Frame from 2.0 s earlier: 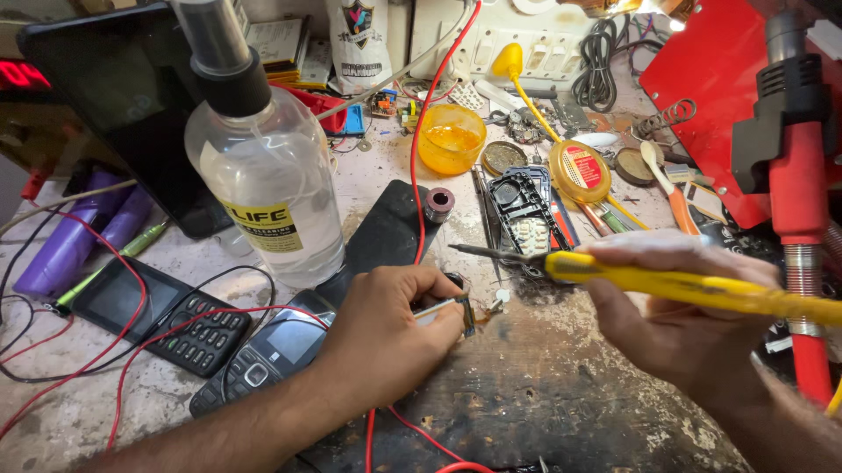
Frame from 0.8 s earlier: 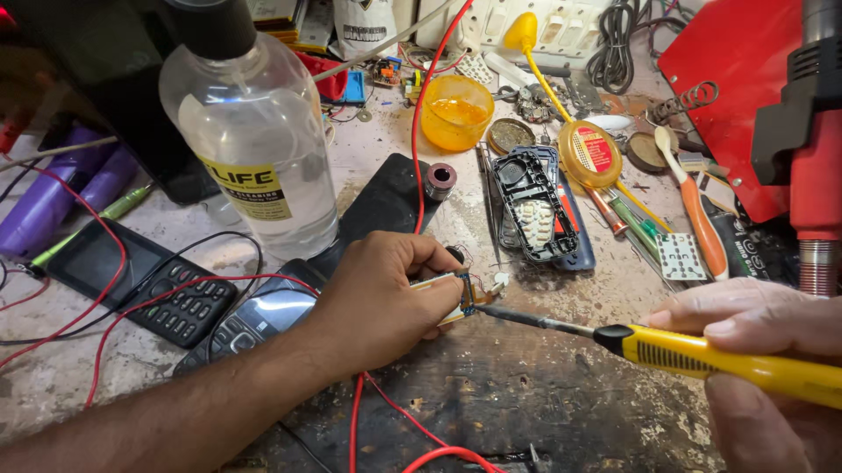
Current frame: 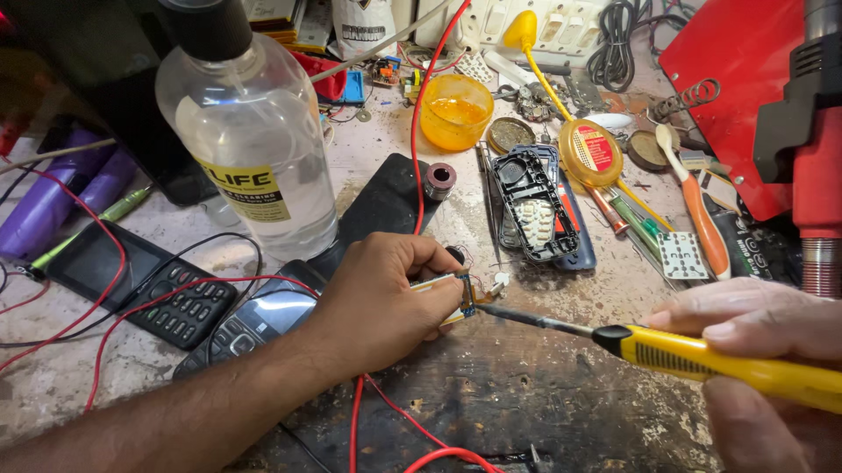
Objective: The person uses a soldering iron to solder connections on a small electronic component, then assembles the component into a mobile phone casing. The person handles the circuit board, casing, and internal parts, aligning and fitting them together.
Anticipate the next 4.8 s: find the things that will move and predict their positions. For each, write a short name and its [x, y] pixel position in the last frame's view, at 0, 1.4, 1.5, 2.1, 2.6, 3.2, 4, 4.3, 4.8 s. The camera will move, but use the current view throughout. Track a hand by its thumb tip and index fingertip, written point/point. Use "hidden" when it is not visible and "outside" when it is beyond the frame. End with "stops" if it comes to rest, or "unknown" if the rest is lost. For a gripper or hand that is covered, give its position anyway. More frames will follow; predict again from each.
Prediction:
right hand: [713, 356]/[722, 316] [692, 359]/[710, 330] [696, 356]/[715, 330] [695, 354]/[714, 328] [704, 359]/[723, 324] [704, 356]/[715, 321] [702, 360]/[721, 316] [702, 349]/[715, 311] [704, 352]/[721, 310]

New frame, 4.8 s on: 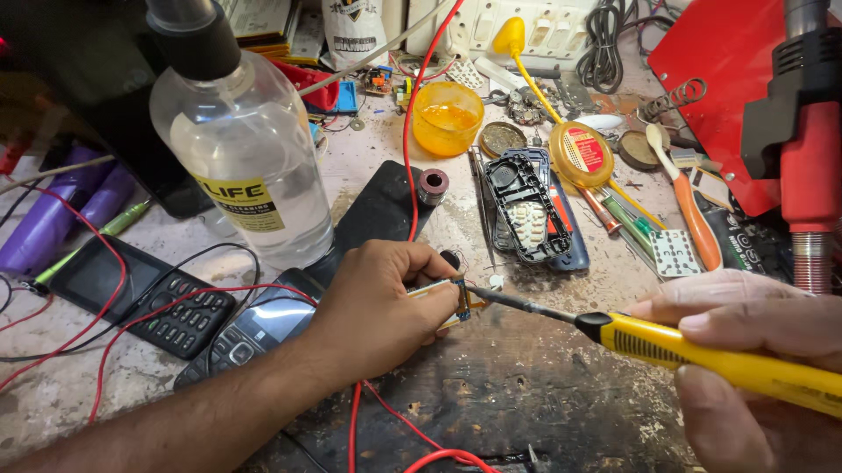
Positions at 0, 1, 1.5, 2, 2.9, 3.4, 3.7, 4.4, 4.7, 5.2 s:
yellow soldering iron: [643, 340] [641, 338] [657, 346] [641, 339] [643, 342] [681, 348] [648, 362] [639, 370] [637, 372] [623, 377]
right hand: [685, 347]/[700, 306] [685, 351]/[704, 304] [706, 353]/[721, 312] [686, 350]/[704, 305] [684, 352]/[710, 307] [731, 347]/[731, 303] [691, 359]/[699, 330] [662, 369]/[678, 345] [669, 376]/[693, 348] [653, 380]/[668, 350]

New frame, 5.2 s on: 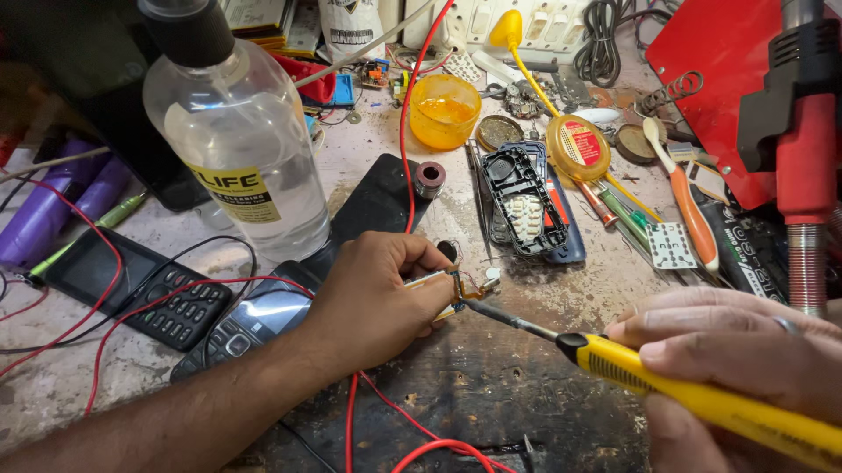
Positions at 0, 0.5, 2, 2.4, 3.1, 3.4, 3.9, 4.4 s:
yellow soldering iron: [618, 364] [637, 357] hidden outside [746, 352] [770, 143] [544, 77] [750, 181]
phone circuit board with white display: [437, 292] [438, 290] [440, 297] [437, 297] [428, 301] [432, 302] [425, 303] [412, 273]
left hand: [446, 281]/[447, 288] [448, 279]/[447, 283] [454, 279]/[462, 273] [455, 321]/[450, 270] [455, 298]/[463, 285] [454, 300]/[462, 279] [453, 299]/[463, 268] [433, 266]/[443, 252]
right hand: [648, 367]/[664, 337] [670, 359]/[687, 327] [730, 434]/[727, 418] [732, 428]/[725, 416] [782, 358]/[765, 345] outside/[821, 139] [510, 84]/[535, 79] [760, 192]/[770, 152]

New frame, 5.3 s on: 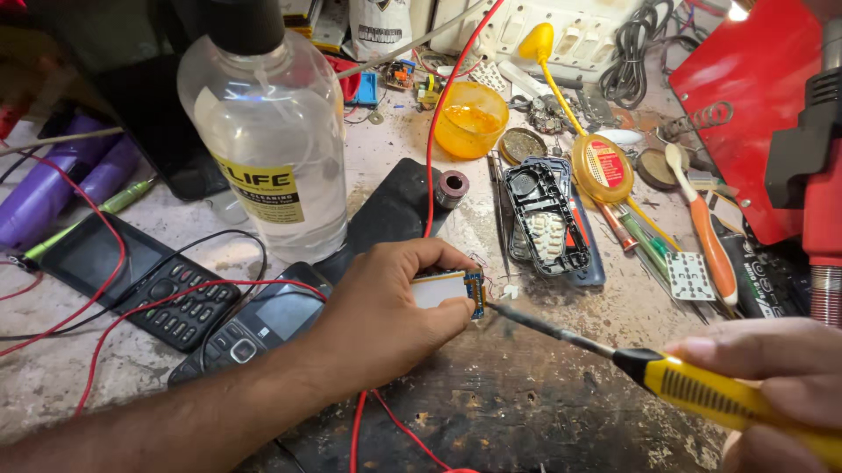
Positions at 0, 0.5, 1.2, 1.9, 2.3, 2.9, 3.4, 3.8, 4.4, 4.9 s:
yellow soldering iron: [684, 386] [666, 395] [662, 390] [658, 387] [651, 396] [648, 390] [656, 389] [651, 391] stops
right hand: [760, 381]/[768, 336] [732, 382]/[733, 334] [746, 388]/[708, 347] [704, 400]/[741, 377] [685, 403]/[713, 394] [683, 394]/[716, 391] [694, 398]/[738, 383] [693, 398]/[738, 383] [684, 407]/[722, 390] [693, 403]/[737, 386]

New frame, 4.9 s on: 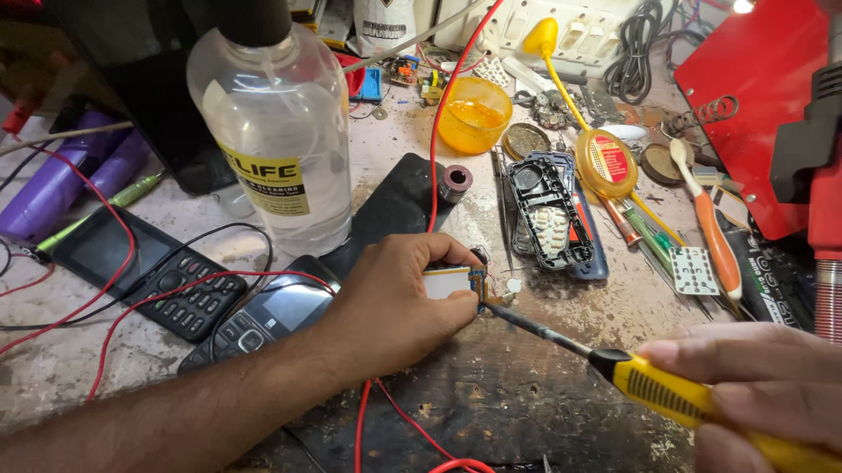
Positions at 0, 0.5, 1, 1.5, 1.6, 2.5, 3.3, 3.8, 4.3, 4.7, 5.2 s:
yellow soldering iron: [655, 385] [656, 376] [656, 372] [655, 370] [658, 369] [653, 367] [654, 366] [660, 366] [680, 362] [712, 334] [665, 370]
right hand: [700, 396]/[746, 378] [702, 388]/[744, 364] [708, 392]/[743, 363] [706, 388]/[741, 352] [706, 388]/[741, 352] [698, 385]/[719, 348] [710, 380]/[734, 353] [715, 383]/[743, 356] [737, 381]/[755, 362] [796, 349]/[808, 324] [718, 387]/[757, 344]

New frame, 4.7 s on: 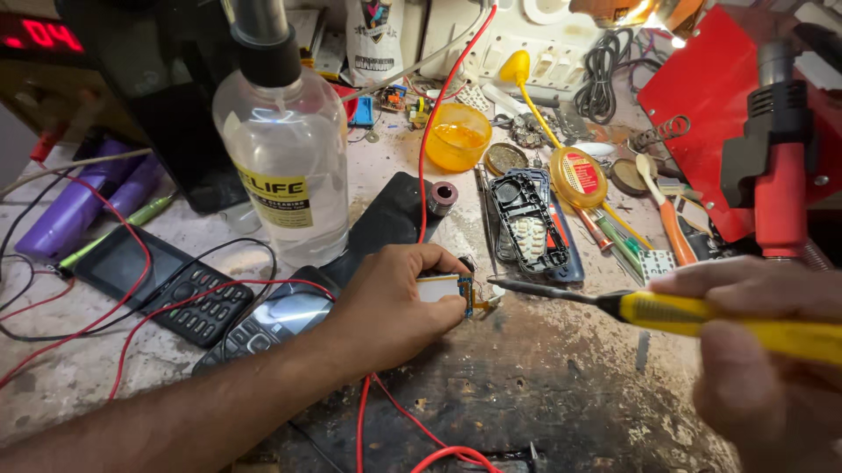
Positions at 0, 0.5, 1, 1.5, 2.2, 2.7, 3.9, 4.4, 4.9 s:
yellow soldering iron: [662, 313] [616, 341] [609, 344] [616, 349] [636, 348] outside [762, 125] stops
phone circuit board with white display: [442, 290] [442, 294] [442, 293] [444, 294] [444, 294] [451, 292] [456, 290] [464, 312] [480, 318]
left hand: [459, 304]/[462, 283] [458, 305]/[460, 287] [462, 306]/[461, 288] [463, 304]/[464, 290] [460, 308]/[461, 291] [464, 306]/[466, 285] [476, 306]/[481, 278] [484, 328]/[474, 281] [490, 345]/[491, 281]
right hand: [727, 320]/[738, 300] [664, 353]/[691, 314] [650, 356]/[677, 322] [664, 359]/[686, 328] [682, 360]/[709, 324] outside [665, 223]/[672, 211] [485, 366]/[491, 271] [491, 359]/[490, 295]

